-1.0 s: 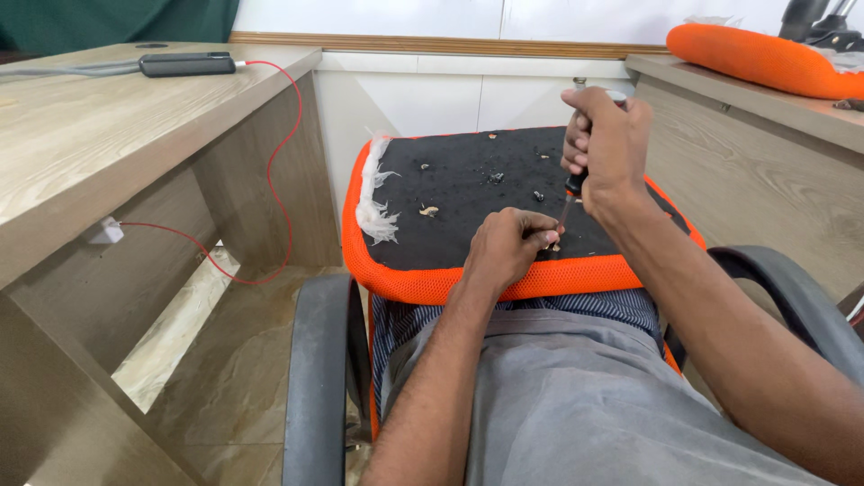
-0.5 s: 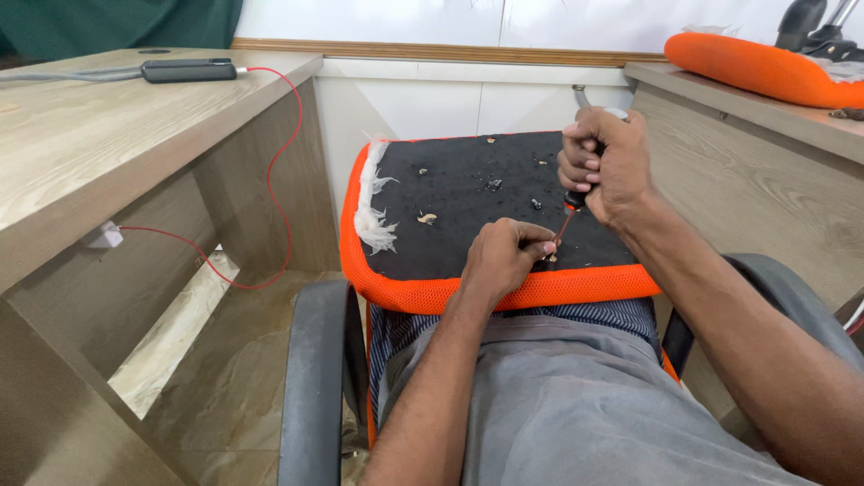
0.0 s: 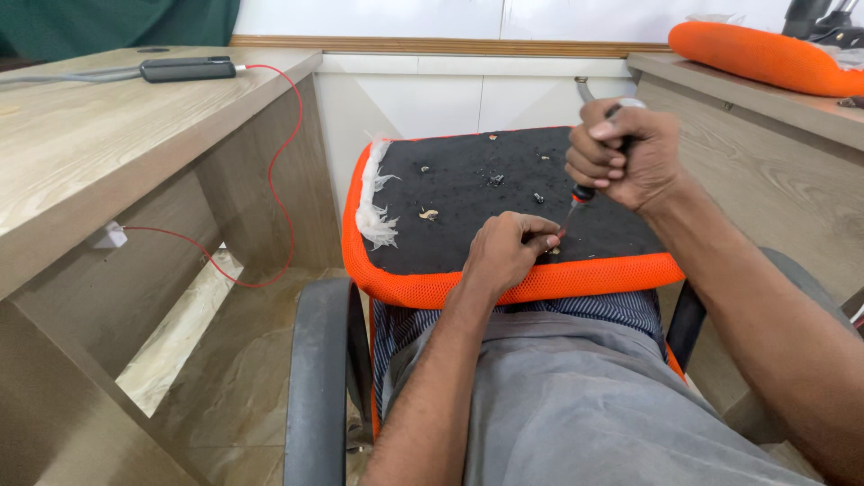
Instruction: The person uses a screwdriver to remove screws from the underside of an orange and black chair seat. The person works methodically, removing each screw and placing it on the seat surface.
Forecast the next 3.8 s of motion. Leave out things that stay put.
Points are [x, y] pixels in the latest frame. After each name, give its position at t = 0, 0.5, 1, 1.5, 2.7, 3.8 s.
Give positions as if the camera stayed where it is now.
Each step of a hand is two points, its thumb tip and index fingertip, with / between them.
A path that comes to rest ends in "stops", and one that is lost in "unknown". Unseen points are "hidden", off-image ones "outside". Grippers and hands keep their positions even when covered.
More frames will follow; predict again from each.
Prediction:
black and red screwdriver: [586, 185] [589, 180] [598, 173] [577, 161] stops
left hand: [556, 239]/[558, 229] [560, 231]/[564, 232] [560, 236]/[560, 229] [555, 231]/[554, 223] [562, 229]/[556, 222] [558, 223]/[557, 211]
right hand: [592, 126]/[624, 141] [603, 90]/[608, 122] [630, 85]/[608, 134] [596, 144]/[593, 127] [578, 159]/[561, 148] [597, 140]/[565, 139]

